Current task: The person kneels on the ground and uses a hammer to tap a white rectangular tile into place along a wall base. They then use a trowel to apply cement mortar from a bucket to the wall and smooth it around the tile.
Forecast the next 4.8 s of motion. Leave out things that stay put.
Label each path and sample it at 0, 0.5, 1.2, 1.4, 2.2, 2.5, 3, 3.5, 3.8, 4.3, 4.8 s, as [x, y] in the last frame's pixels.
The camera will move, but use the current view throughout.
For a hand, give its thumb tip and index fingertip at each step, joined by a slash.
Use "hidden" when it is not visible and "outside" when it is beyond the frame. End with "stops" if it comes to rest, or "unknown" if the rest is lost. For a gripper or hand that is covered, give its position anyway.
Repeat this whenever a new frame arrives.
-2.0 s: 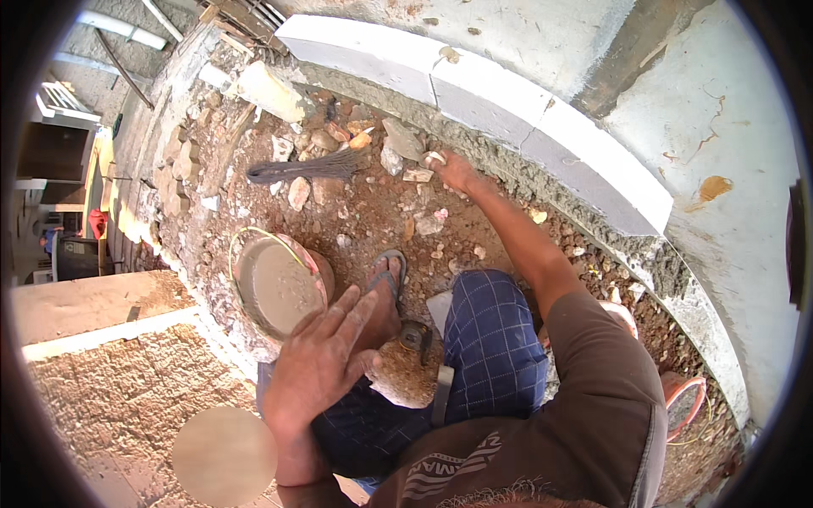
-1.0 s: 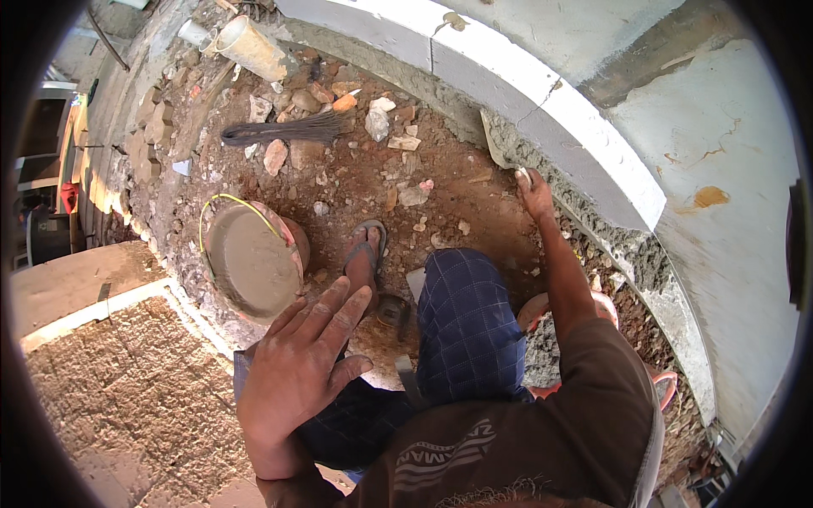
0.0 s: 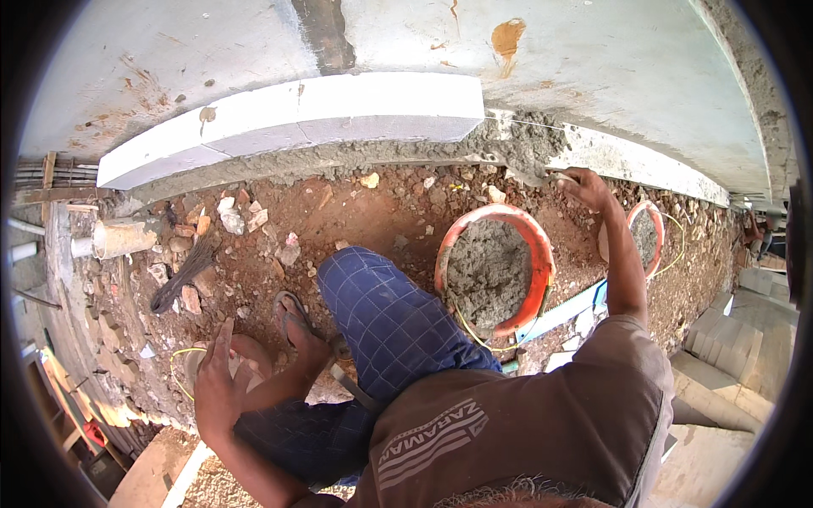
steel trowel with pale handle: [536, 174] [524, 164] [422, 172] [383, 153] [555, 156] [554, 175] [500, 280] stops
left hand: [251, 370]/[224, 323] [261, 370]/[235, 326] [276, 357]/[249, 312] [284, 355]/[261, 307] [276, 340]/[252, 292] [327, 217]/[321, 167] [376, 128]/[386, 89] [377, 126]/[389, 89] [384, 124]/[395, 89] [383, 125]/[395, 88] [379, 126]/[388, 90]
right hand: [553, 180]/[554, 177] [540, 187]/[548, 176] [443, 187]/[449, 180] [403, 171]/[404, 156] [562, 199]/[571, 185] [558, 227]/[568, 211] [524, 296]/[525, 286] [468, 92]/[467, 113] [407, 64]/[421, 88] [401, 61]/[418, 89] [453, 161]/[469, 161]

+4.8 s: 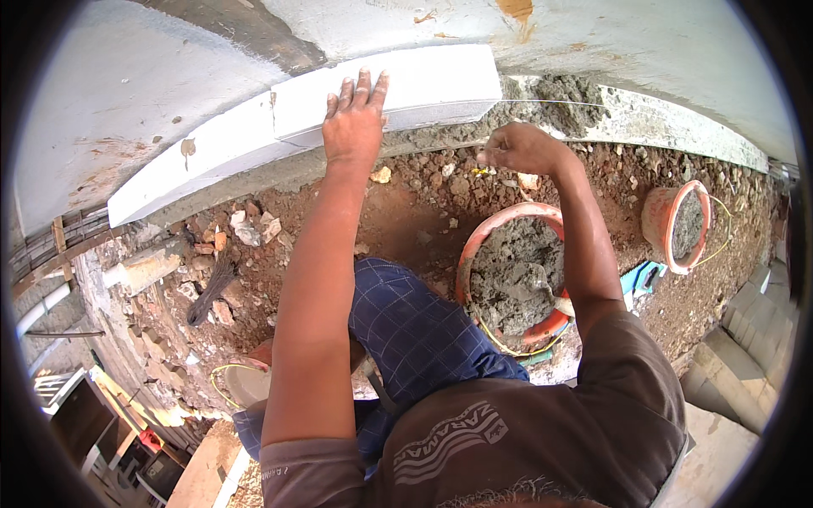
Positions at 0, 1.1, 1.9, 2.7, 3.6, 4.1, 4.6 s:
metal claw hammer: hidden hidden hidden hidden [533, 355] [655, 263] [396, 90]
left hand: [382, 117]/[386, 74] [389, 115]/[381, 68] [272, 149]/[252, 115] [257, 140]/[238, 108] [279, 109]/[245, 119] [295, 107]/[249, 106] unknown
right hand: [474, 154]/[495, 149] [471, 113]/[491, 87] [191, 127]/[229, 131] [573, 187]/[579, 199] [532, 321]/[533, 320] [625, 295]/[624, 288] [389, 197]/[389, 170]

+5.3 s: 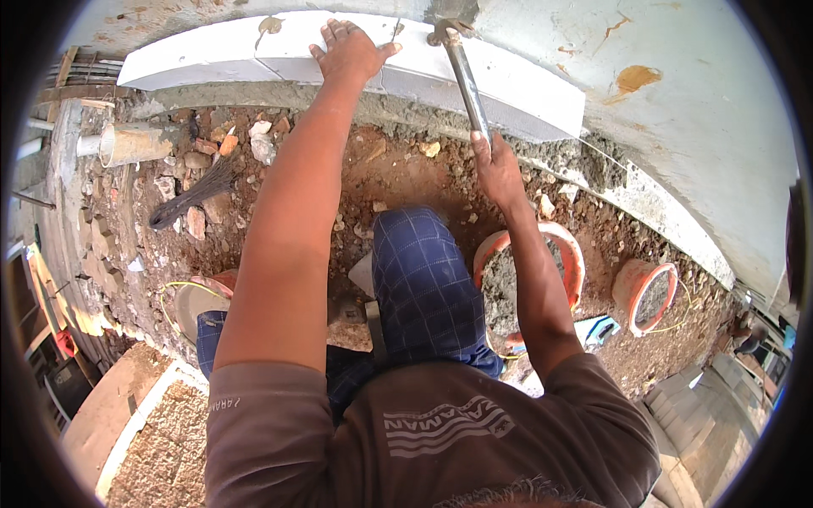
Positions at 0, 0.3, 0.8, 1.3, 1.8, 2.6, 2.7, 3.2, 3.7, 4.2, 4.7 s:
metal claw hammer: [467, 91] [501, 81] [474, 88] [467, 117] [515, 157] [479, 162] [477, 147] [470, 94] [477, 98] [543, 120] [545, 132]
right hand: [479, 133]/[482, 144] [486, 138]/[487, 143] [482, 132]/[483, 143] [478, 175]/[481, 181] [540, 180]/[544, 172] [513, 184]/[521, 180] [516, 186]/[515, 183] [489, 137]/[487, 144] [493, 147]/[490, 152] [543, 173]/[532, 177] [539, 175]/[536, 174]

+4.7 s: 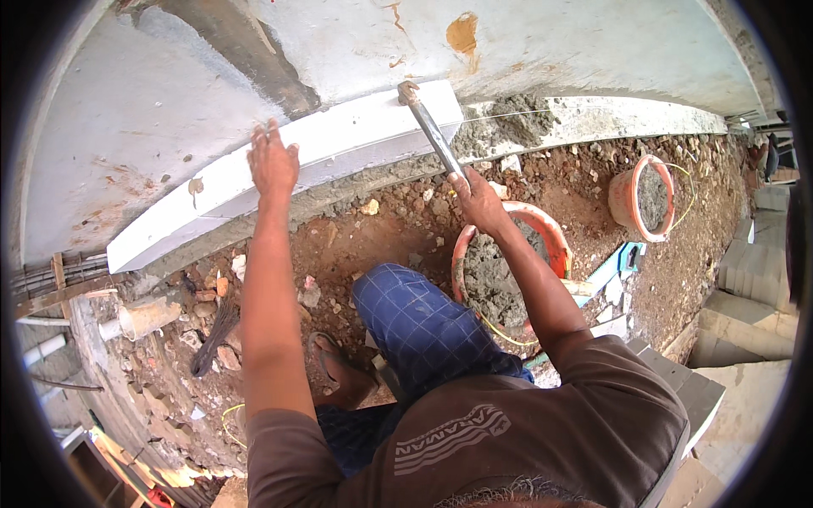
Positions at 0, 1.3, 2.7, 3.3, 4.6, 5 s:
metal claw hammer: [434, 137] [481, 163] [484, 164] [496, 222] [680, 415] [722, 439]
left hand: [298, 146]/[271, 123] [361, 153]/[340, 123] [358, 156]/[337, 123] [362, 149]/[342, 119] outside outside
right hand: [450, 176]/[455, 174] [493, 166]/[479, 177] [491, 171]/[472, 182] [514, 258]/[501, 262] [671, 419]/[668, 432] [725, 423]/[717, 433]

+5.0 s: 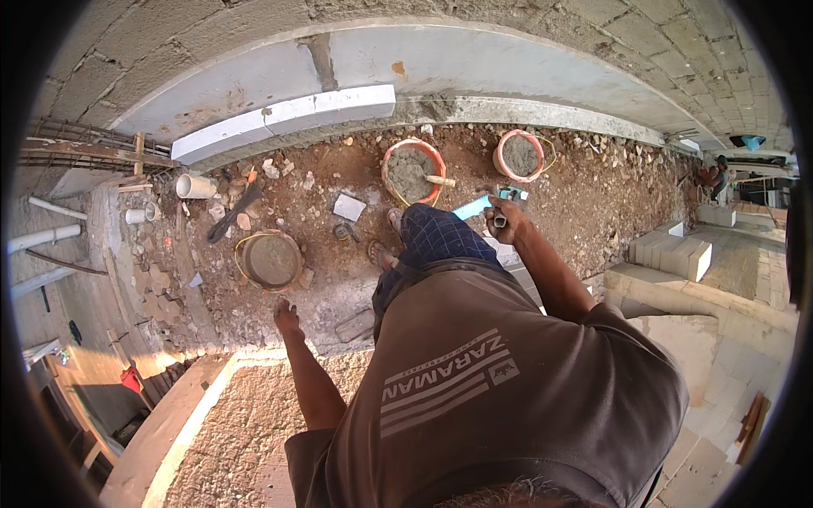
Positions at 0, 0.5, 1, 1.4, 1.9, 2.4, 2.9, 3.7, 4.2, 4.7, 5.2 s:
steel trowel with pale handle: [423, 175] [423, 175] [423, 175] [411, 177] [436, 128] [397, 122] [407, 115] [425, 110] [425, 114] [419, 114] [410, 121]
metal claw hammer: [499, 213] [378, 221] [386, 246] [410, 213] [405, 206] [404, 197] stops
left hand: [285, 300]/[285, 298] [383, 211]/[404, 204] [390, 235]/[397, 232] [416, 208]/[423, 209] [408, 202]/[416, 204] [409, 195]/[416, 196] [411, 194]/[418, 194] stops
right hand: [487, 195]/[486, 202] [413, 220]/[420, 232] [453, 173]/[456, 172] [434, 192]/[434, 185] [447, 144]/[449, 143] [400, 137]/[399, 127] [416, 120]/[417, 129] [426, 117]/[431, 118] [436, 122]/[436, 121] [437, 121]/[437, 118] [420, 125]/[425, 130]

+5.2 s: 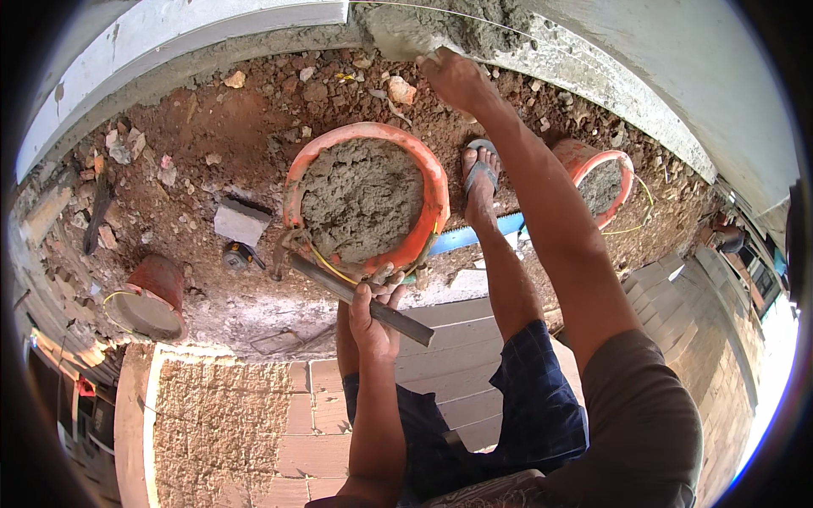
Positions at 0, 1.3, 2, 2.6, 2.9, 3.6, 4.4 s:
steel trowel with pale handle: [408, 42] [482, 41] [435, 77] [431, 60] [454, 17] [491, 51] [485, 31]
metal claw hammer: [348, 292] [356, 288] [315, 313] [293, 346] [258, 301] [254, 264] [239, 277]
left hand: [356, 288]/[374, 267] [362, 279]/[380, 262] [316, 317]/[342, 330] [303, 348]/[327, 345] [262, 304]/[284, 305] [269, 265]/[284, 255] [247, 275]/[267, 271]
right hand: [432, 59]/[443, 68] [494, 64]/[503, 64] [495, 60]/[507, 42] [490, 71]/[493, 52] [498, 39]/[510, 22] [517, 92]/[532, 89] [519, 72]/[532, 57]

